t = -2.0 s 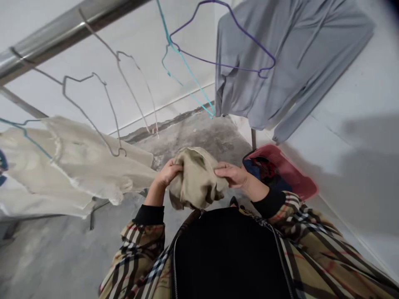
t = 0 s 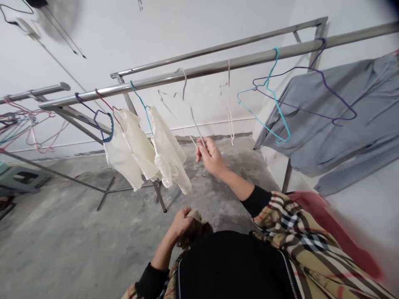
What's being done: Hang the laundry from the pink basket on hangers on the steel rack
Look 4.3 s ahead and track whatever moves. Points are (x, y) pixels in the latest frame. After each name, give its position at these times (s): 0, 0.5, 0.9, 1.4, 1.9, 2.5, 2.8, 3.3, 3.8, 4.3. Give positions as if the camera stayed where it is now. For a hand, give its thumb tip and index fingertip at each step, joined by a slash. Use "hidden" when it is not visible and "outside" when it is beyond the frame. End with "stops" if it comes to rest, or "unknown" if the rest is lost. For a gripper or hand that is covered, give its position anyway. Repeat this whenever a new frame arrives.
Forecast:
khaki shirt: (196, 230) (199, 203) (208, 196) (222, 210) (221, 207) (227, 211) (224, 210) (220, 209) (221, 209) (224, 205)
white wire hanger: (184, 115) (232, 194) (234, 207) (235, 209) (231, 212) (238, 204) (237, 198) (249, 191) (236, 192) (232, 188)
left hand: (196, 213)/(193, 216) (187, 184)/(188, 184) (198, 180)/(196, 182) (231, 203)/(234, 203) (211, 185)/(211, 184) (222, 201)/(229, 197) (211, 195)/(214, 192) (210, 192)/(209, 189) (196, 192)/(195, 188) (192, 194)/(189, 190)
right hand: (199, 144)/(198, 144) (242, 211)/(240, 207) (254, 215)/(247, 219) (237, 202)/(235, 213) (242, 210)/(242, 221) (244, 198)/(244, 210) (245, 195)/(243, 200) (241, 203)/(240, 201) (255, 203)/(251, 201) (274, 196)/(265, 199)

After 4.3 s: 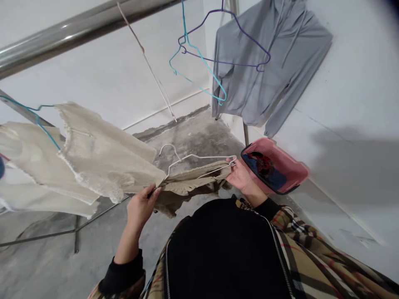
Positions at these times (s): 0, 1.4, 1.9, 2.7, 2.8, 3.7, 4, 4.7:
khaki shirt: (193, 184) (197, 177) (196, 182) (198, 187) (197, 185) (197, 183) (201, 180) (184, 174)
white wire hanger: (196, 165) (181, 169) (189, 173) (185, 178) (178, 177) (194, 173) (204, 166) (176, 163)
left hand: (158, 190)/(156, 187) (159, 190)/(162, 188) (165, 189)/(168, 188) (162, 193)/(166, 191) (158, 193)/(162, 191) (168, 183)/(170, 179) (153, 183)/(152, 177) (200, 182)/(198, 172)
right hand: (232, 156)/(226, 161) (233, 166)/(230, 166) (223, 167)/(217, 166) (230, 167)/(225, 154) (230, 169)/(225, 156) (225, 173)/(218, 172) (235, 168)/(228, 166) (207, 176)/(202, 170)

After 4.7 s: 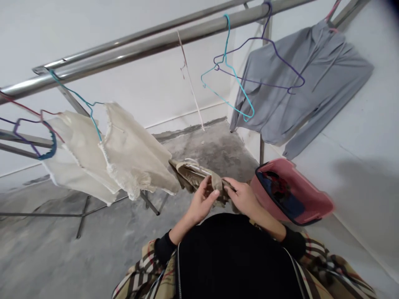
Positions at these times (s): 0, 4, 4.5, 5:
khaki shirt: (203, 180) (157, 129) stops
white wire hanger: (196, 169) hidden (131, 88) (131, 88)
red patterned garment: (279, 187) (275, 170) (236, 178) (216, 187)
left hand: (219, 191)/(216, 181) (246, 166)/(250, 171) (208, 172)/(208, 170) (195, 178)/(197, 174)
right hand: (225, 187)/(220, 180) (291, 195)/(274, 184) (273, 170)/(273, 167) (276, 153)/(280, 147)

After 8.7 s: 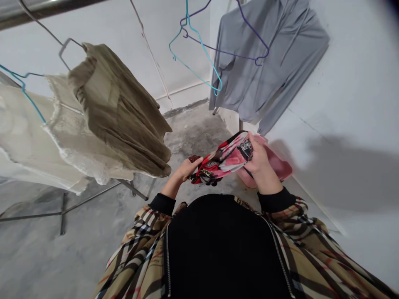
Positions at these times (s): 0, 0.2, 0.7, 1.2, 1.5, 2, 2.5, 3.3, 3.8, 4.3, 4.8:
red patterned garment: (221, 162) (222, 171) (219, 156) (183, 149) (189, 147) (197, 159) (215, 169) (202, 169) (208, 173) (212, 175) (201, 169)
left hand: (203, 158)/(205, 161) (199, 162)/(199, 163) (161, 148)/(164, 149) (171, 127)/(174, 130) (181, 121)/(183, 124) (164, 128)/(169, 132) (216, 168)/(215, 162) (186, 151)/(189, 156) (207, 166)/(204, 160) (203, 161)/(209, 156) (196, 158)/(201, 154)
right hand: (246, 132)/(243, 137) (257, 124)/(251, 129) (285, 121)/(283, 121) (219, 157)/(218, 153) (201, 163)/(200, 160) (218, 160)/(215, 161) (216, 155)/(213, 154) (221, 164)/(216, 163) (206, 176)/(200, 164) (211, 170)/(202, 161) (210, 171)/(206, 165)

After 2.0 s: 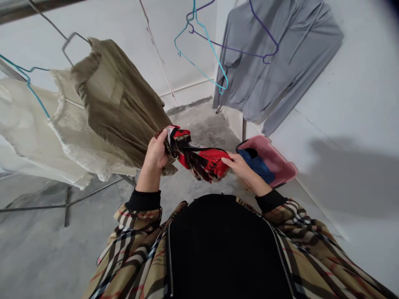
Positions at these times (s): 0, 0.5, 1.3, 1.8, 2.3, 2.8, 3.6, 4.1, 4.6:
red patterned garment: (199, 158) (218, 169) (204, 168) (210, 172) (215, 175) (204, 168) (208, 172) (213, 160) (217, 157)
left hand: (168, 126)/(173, 130) (219, 168)/(218, 162) (190, 150)/(192, 155) (210, 165)/(207, 159) (206, 160)/(212, 156) (199, 157)/(205, 154) (180, 156)/(181, 153) (183, 153)/(181, 150) (188, 151)/(186, 149)
right hand: (221, 159)/(218, 161) (220, 155)/(217, 154) (224, 164)/(219, 163) (209, 175)/(203, 163) (214, 170)/(205, 160) (212, 170)/(208, 164) (231, 155)/(229, 155) (241, 149)/(238, 149) (249, 148)/(243, 148)

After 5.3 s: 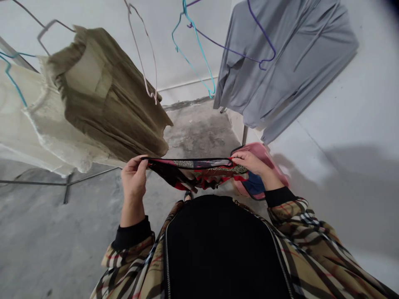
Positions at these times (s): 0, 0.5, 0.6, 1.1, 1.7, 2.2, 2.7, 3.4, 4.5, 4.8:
red patterned garment: (195, 173) (171, 174) (171, 174) (167, 174) (173, 167) (175, 161) (173, 156) (169, 158) (133, 179) (136, 175)
pale pink wire hanger: (143, 52) (143, 52) (143, 52) (143, 52) (143, 52) (143, 52) (143, 52) (143, 52) (121, 27) (152, 97)
left hand: (147, 159)/(146, 157) (134, 158)/(135, 155) (132, 158)/(133, 156) (125, 159)/(126, 157) (137, 158)/(140, 158) (140, 158)/(141, 155) (132, 152)/(136, 146) (127, 146)/(128, 144) (128, 162)/(131, 164) (121, 159)/(126, 161)
right hand: (231, 160)/(230, 162) (209, 193)/(217, 194) (204, 195)/(215, 196) (197, 177)/(198, 180) (206, 150)/(205, 150) (210, 140)/(209, 139) (208, 135)/(210, 140) (204, 134)/(205, 138) (117, 50)/(124, 55) (170, 134)/(170, 130)

